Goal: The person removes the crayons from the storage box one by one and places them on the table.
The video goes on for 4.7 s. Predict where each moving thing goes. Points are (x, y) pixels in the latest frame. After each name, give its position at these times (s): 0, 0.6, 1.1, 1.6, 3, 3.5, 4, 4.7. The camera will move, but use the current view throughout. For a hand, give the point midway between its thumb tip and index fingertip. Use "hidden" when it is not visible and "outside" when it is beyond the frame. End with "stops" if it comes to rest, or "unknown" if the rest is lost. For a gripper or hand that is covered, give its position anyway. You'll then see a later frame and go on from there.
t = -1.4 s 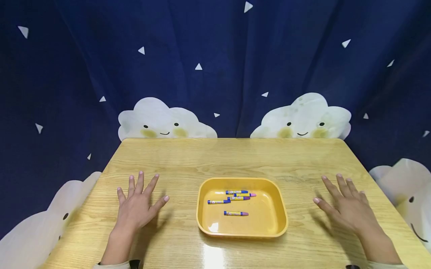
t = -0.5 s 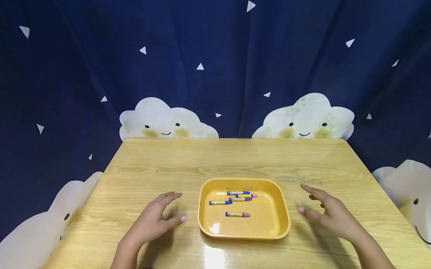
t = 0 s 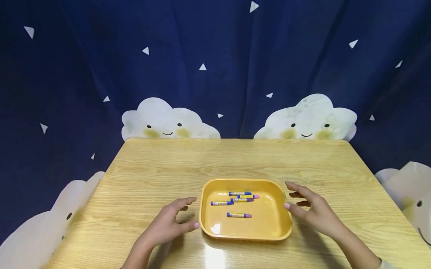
crayon with mauve tip: (239, 215) (239, 215) (239, 215) (239, 215) (235, 211) (249, 208) (282, 194) (300, 180)
left hand: (199, 210) (206, 212) stops
right hand: (286, 193) (265, 200) (253, 204) (246, 210) (245, 212) (258, 207) (291, 193) (309, 180)

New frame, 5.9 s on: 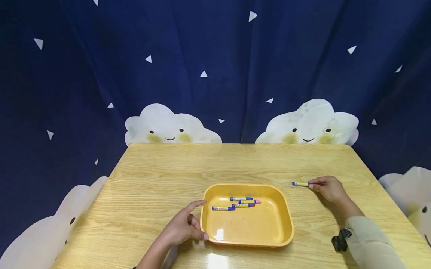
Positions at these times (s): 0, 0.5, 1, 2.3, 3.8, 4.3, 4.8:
right hand: (310, 184) (309, 181) (289, 186) (250, 205) (254, 213) (253, 209) (251, 204)

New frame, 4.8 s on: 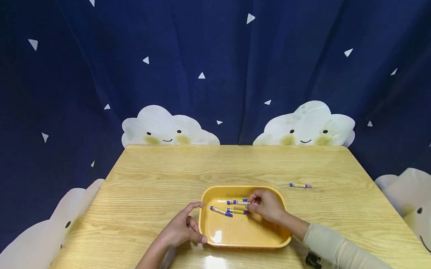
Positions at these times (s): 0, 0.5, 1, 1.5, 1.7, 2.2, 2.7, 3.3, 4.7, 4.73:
crayon with pink tip: (245, 203) (246, 205) (263, 200) (286, 199) (294, 198) (308, 197) (304, 194) stops
right hand: (250, 206) (250, 205) (267, 202) (290, 199) (298, 198) (311, 197) (307, 194) (307, 195) (295, 188) (294, 187)

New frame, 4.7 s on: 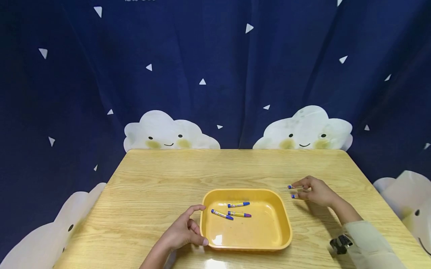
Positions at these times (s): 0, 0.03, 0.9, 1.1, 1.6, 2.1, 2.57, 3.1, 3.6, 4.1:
crayon with purple tip: (240, 214) (240, 214) (240, 214) (240, 214) (240, 214) (239, 215) (244, 210) (253, 203) (262, 204) (279, 205)
right hand: (295, 190) (294, 190) (253, 198) (243, 208) (239, 214) (244, 216) (248, 212) (256, 204) (266, 205) (283, 206)

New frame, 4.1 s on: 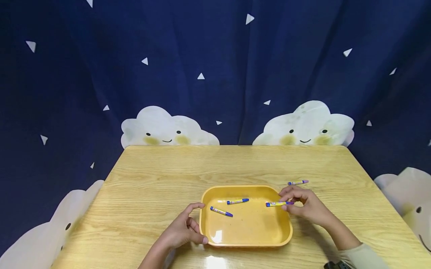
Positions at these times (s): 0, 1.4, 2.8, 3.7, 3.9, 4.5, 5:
crayon with purple tip: (279, 204) (300, 200) (305, 207) stops
right hand: (284, 204) (304, 201) (309, 205) (300, 203) (295, 202) (275, 195) (261, 195)

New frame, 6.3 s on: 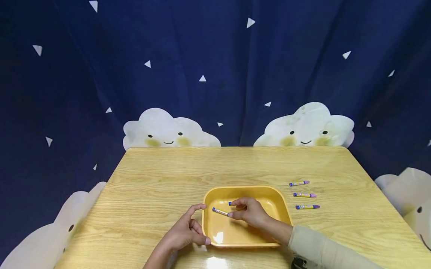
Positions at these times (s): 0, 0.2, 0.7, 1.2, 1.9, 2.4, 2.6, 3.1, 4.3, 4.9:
crayon with dark blue tip: (223, 212) (223, 212) (223, 213) (223, 214) (235, 216) (256, 214) (267, 213) (293, 213) (312, 217) (312, 219)
right hand: (231, 210) (230, 212) (231, 217) (233, 215) (245, 215) (267, 213) (278, 213) (306, 212) (323, 216) (323, 216)

